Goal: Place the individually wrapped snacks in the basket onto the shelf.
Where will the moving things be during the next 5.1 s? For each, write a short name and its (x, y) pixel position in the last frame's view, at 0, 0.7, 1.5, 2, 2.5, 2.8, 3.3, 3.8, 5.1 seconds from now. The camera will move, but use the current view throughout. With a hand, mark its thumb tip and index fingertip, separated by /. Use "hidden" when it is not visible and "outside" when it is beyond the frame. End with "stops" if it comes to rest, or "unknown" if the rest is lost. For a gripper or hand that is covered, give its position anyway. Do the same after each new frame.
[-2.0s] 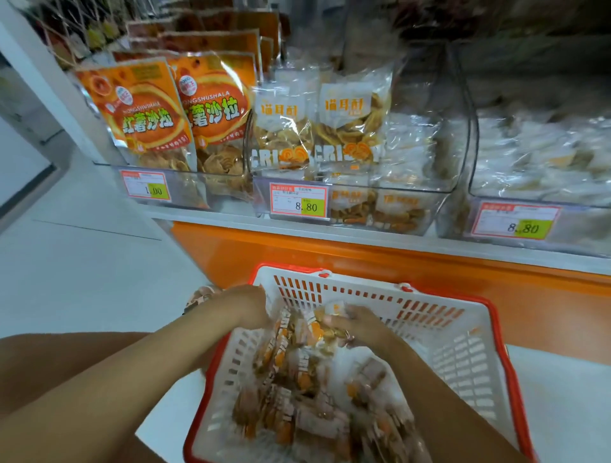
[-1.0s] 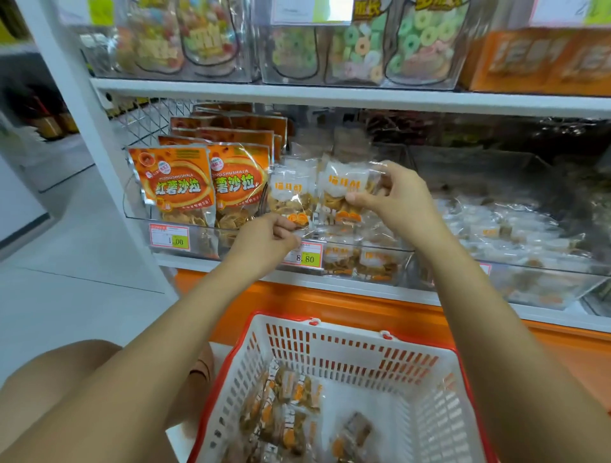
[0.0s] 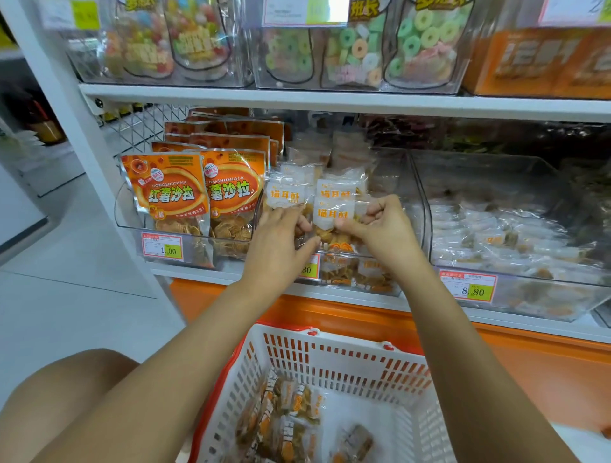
white and orange snack packet: (302, 401) (302, 401) (302, 401) (302, 401) (302, 401) (300, 394) (325, 400) (369, 314) (385, 141)
left hand: (316, 235)/(307, 226) (263, 335)/(249, 347) (259, 356)/(236, 359) (262, 366)/(244, 360) (263, 356)/(248, 359) (267, 351)/(253, 346) (271, 369)/(257, 353) (358, 353)/(359, 343) (368, 216)/(368, 237)
right hand: (334, 219)/(365, 211) (316, 359)/(327, 373) (307, 406)/(321, 416) (341, 408)/(341, 404) (323, 411)/(330, 415) (301, 411)/(311, 417) (322, 407)/(332, 407) (393, 298)/(371, 308) (401, 144)/(416, 133)

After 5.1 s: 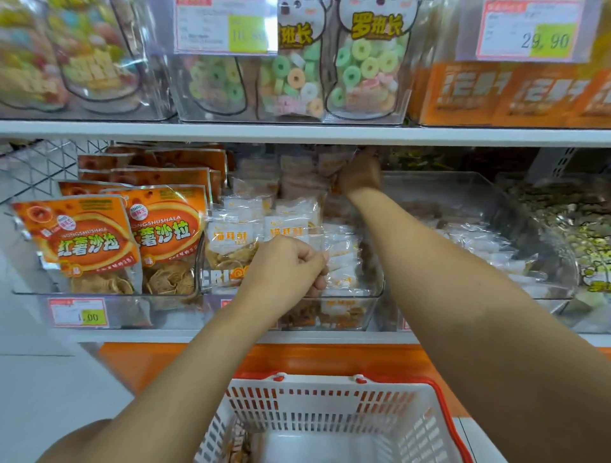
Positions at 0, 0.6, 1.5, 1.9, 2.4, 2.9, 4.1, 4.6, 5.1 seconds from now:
white and orange snack packet: (334, 164) (332, 166) (342, 171) (337, 198) (338, 188) (337, 178) (332, 176) (338, 177) (341, 184)
left hand: (325, 252)/(327, 276) (321, 253)/(320, 279) (320, 253)/(321, 277) (299, 260)/(301, 284) (304, 253)/(302, 279) (303, 252)/(302, 277) (305, 251)/(304, 277) (281, 264)/(282, 277) (228, 404)/(210, 419)
right hand: (351, 167)/(364, 155) (349, 168)/(357, 153) (308, 159)/(301, 175) (330, 181)/(327, 193) (339, 166)/(350, 157) (329, 137)/(324, 140) (335, 173)/(327, 156) (336, 175)/(337, 172) (267, 420)/(293, 419)

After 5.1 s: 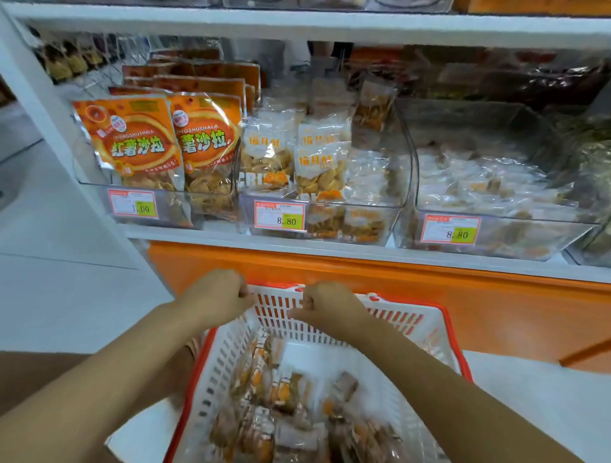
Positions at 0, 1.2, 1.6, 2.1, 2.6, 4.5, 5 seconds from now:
white and orange snack packet: (289, 391) (303, 369) (333, 326) (363, 171) (384, 92) (371, 115) (371, 115)
left hand: (257, 293)/(241, 304) (242, 345)/(224, 351) (330, 347)/(318, 336) (357, 196)/(348, 201) (329, 167)/(328, 188) (264, 296)/(257, 310) unknown
right hand: (289, 311)/(311, 313) (313, 368)/(316, 365) (327, 311)/(327, 306) (369, 189)/(369, 191) (392, 78)/(401, 75) (316, 309)/(331, 314) (332, 410)/(348, 385)

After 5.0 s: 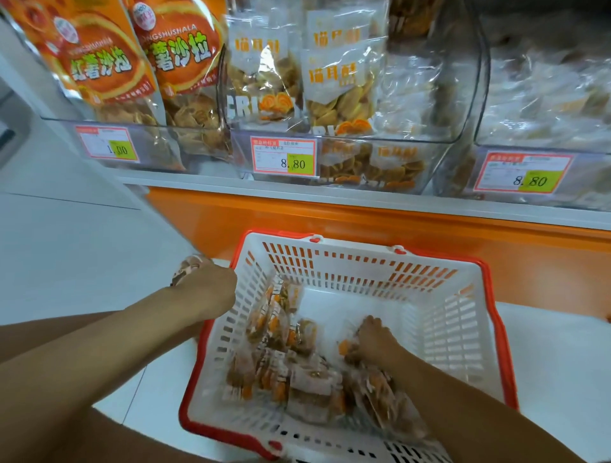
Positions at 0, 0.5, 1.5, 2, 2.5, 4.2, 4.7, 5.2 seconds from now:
white and orange snack packet: (351, 347) (336, 305) (412, 69) outside outside (425, 12) stops
white and orange snack packet: (285, 294) (285, 294) (285, 294) (285, 294) (285, 294) (285, 294) (294, 298) (305, 290)
right hand: (348, 355)/(366, 332) (332, 299)/(324, 299) (395, 116)/(399, 131) outside outside (306, 293)/(308, 276) (305, 310)/(305, 292) (318, 290)/(317, 287)

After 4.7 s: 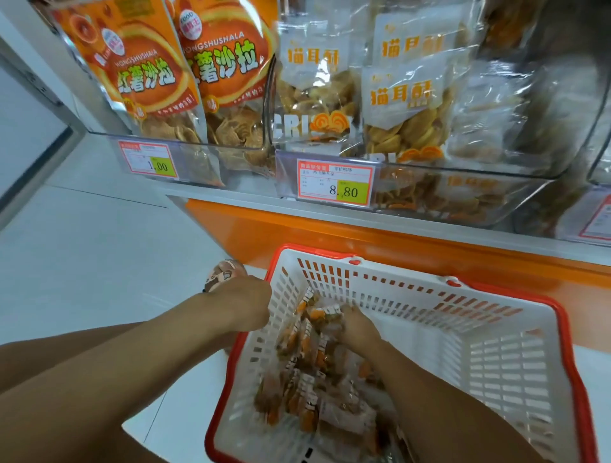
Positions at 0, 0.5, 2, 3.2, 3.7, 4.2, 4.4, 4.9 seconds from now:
white and orange snack packet: (326, 315) (340, 317) outside outside stops
white and orange snack packet: (304, 305) (304, 305) (304, 305) (304, 305) (304, 305) (304, 305) (313, 312) (355, 325)
right hand: (337, 329)/(338, 309) (354, 314)/(353, 310) outside (498, 23)/(534, 58) (355, 299)/(344, 287) (321, 301)/(299, 285) (328, 308)/(319, 298) (369, 319)/(374, 325)

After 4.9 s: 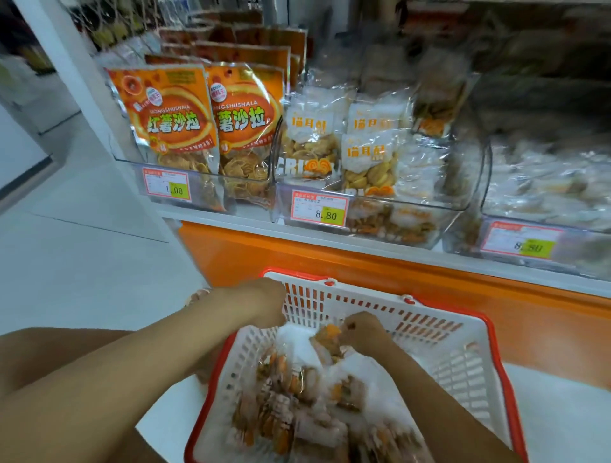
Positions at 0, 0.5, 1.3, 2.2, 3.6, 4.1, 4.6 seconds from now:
white and orange snack packet: (329, 342) (369, 275) (473, 114) (435, 102) (437, 117) stops
white and orange snack packet: (273, 366) (273, 366) hidden hidden (269, 363) (292, 363) (318, 293)
left hand: (288, 315)/(273, 310) (356, 277)/(336, 275) (380, 168)/(362, 192) (383, 180)/(366, 203) (260, 334)/(246, 327) (260, 333)/(239, 340) (302, 309)/(287, 314)
right hand: (342, 337)/(346, 340) (379, 295)/(398, 290) (475, 112)/(494, 121) (471, 89)/(500, 51) (293, 372)/(279, 376) (301, 351)/(290, 346) (330, 280)/(323, 286)

